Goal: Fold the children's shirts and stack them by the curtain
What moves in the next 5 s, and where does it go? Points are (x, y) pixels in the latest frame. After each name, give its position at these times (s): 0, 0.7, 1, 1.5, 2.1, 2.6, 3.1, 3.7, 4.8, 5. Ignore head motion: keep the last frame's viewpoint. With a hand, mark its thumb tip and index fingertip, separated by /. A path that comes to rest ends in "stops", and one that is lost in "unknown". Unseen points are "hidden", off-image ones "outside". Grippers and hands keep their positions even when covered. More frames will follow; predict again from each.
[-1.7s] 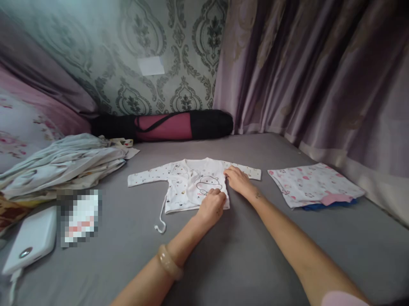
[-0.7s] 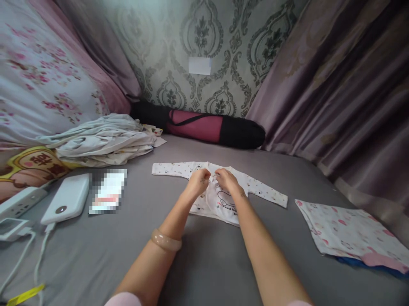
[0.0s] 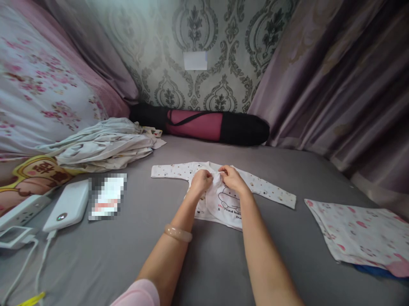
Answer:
left hand: (210, 179)/(213, 180) (215, 176)/(216, 178) (215, 177)/(213, 176) (209, 180)/(209, 177) (211, 181)/(210, 182) (210, 181)/(211, 181) (208, 182)/(209, 180) (202, 177)/(204, 179) (186, 208)/(180, 215) (184, 209)/(179, 216)
right hand: (221, 174)/(217, 171) (222, 176)/(217, 170) (220, 172)/(217, 170) (218, 176)/(221, 173) (234, 175)/(232, 171) (216, 168)/(215, 171) (216, 169)/(215, 170) (213, 167)/(211, 160) (195, 201)/(199, 186) (195, 202)/(198, 187)

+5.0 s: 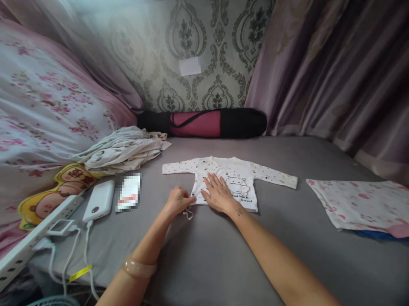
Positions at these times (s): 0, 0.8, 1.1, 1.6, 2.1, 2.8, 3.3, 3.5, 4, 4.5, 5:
left hand: (194, 198)/(189, 203) (179, 182)/(174, 192) (203, 169)/(200, 163) (197, 197)/(192, 203) (193, 199)/(187, 206) (204, 189)/(209, 178) (222, 186)/(224, 177) (226, 187)/(224, 178) (223, 186)/(223, 178) (217, 191)/(209, 193) (216, 194)/(211, 195)
right hand: (202, 191)/(205, 178) (202, 196)/(197, 189) (204, 200)/(197, 196) (211, 201)/(203, 202) (207, 204)/(204, 206) (210, 190)/(212, 177) (230, 178)/(234, 169) (230, 179)/(235, 170) (226, 199)/(230, 186) (259, 203)/(257, 206) (251, 203)/(253, 212)

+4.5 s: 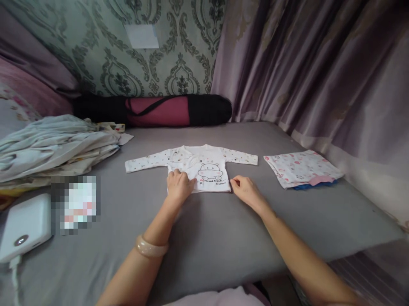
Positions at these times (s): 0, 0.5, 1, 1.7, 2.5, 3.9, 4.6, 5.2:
left hand: (194, 179)/(186, 182) (193, 181)/(188, 184) (193, 180)/(189, 182) (189, 183)/(191, 183) (203, 168)/(195, 159) (222, 156)/(222, 150) (228, 162)/(221, 149) (229, 165)/(224, 150)
right hand: (232, 181)/(230, 185) (225, 184)/(227, 191) (226, 182)/(230, 193) (232, 186)/(235, 194) (209, 169)/(212, 159) (254, 151)/(253, 152) (256, 143)/(254, 144) (233, 134)/(231, 135)

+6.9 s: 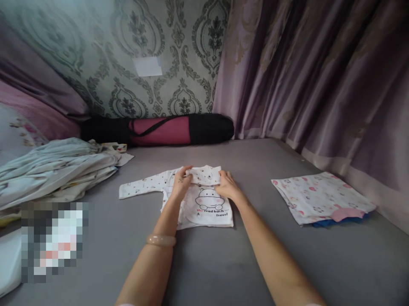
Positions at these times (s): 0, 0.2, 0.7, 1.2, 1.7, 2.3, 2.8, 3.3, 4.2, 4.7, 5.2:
left hand: (192, 175)/(192, 166) (192, 175)/(194, 169) (192, 177)/(195, 169) (190, 180)/(194, 172) (184, 177)/(185, 175) (131, 186)/(129, 183) (127, 188)/(119, 193) (126, 190)/(119, 192) (127, 175)/(125, 174) (162, 159)/(162, 159) (168, 174)/(171, 167)
right hand: (219, 186)/(219, 174) (222, 181)/(222, 175) (220, 175)/(217, 171) (216, 182)/(219, 170) (209, 176)/(210, 166) (201, 177)/(205, 169) (184, 182)/(188, 171) (176, 179)/(178, 170) (161, 179)/(162, 172) (210, 169)/(205, 170) (202, 172)/(201, 168)

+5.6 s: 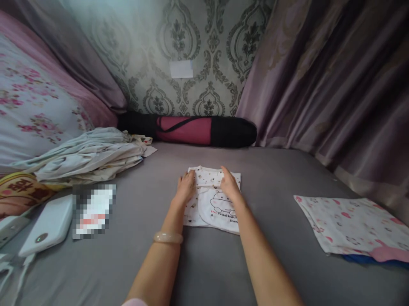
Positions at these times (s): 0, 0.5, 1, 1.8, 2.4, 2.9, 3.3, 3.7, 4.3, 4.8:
left hand: (193, 182)/(196, 173) (189, 175)/(191, 168) (182, 175)/(186, 170) (182, 173)/(185, 170) (183, 172)/(186, 169) (190, 184)/(197, 176) (189, 183)/(194, 173) (184, 179)/(187, 172) (186, 200)/(180, 197) (186, 219)/(187, 201)
right hand: (225, 179)/(222, 167) (207, 180)/(207, 172) (205, 183)/(208, 174) (194, 177)/(197, 168) (189, 171)/(192, 163) (221, 173)/(228, 168) (212, 177)/(215, 167) (200, 189)/(201, 178) (199, 214)/(202, 198) (244, 226)/(244, 215)

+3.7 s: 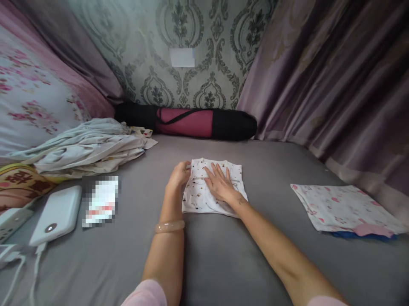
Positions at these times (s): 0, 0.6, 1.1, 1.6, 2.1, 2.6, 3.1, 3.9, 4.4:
white patterned baby shirt: (215, 186) (216, 187) (217, 189) (218, 189) (218, 189) (222, 217) (222, 201) (219, 192) (218, 191)
left hand: (188, 170)/(191, 164) (192, 190)/(185, 187) (194, 207)/(194, 190) (187, 207)/(193, 199) (184, 210)/(196, 205) (177, 248)/(194, 240) (189, 191)/(192, 189) (194, 178)/(190, 180) (190, 178)/(185, 178)
right hand: (205, 179)/(205, 169) (206, 202)/(207, 188) (247, 211)/(247, 202) (247, 214)/(241, 210) (259, 217)/(237, 207) (283, 258)/(253, 245) (256, 199)/(251, 194) (245, 183)/(247, 184) (250, 183)/(247, 182)

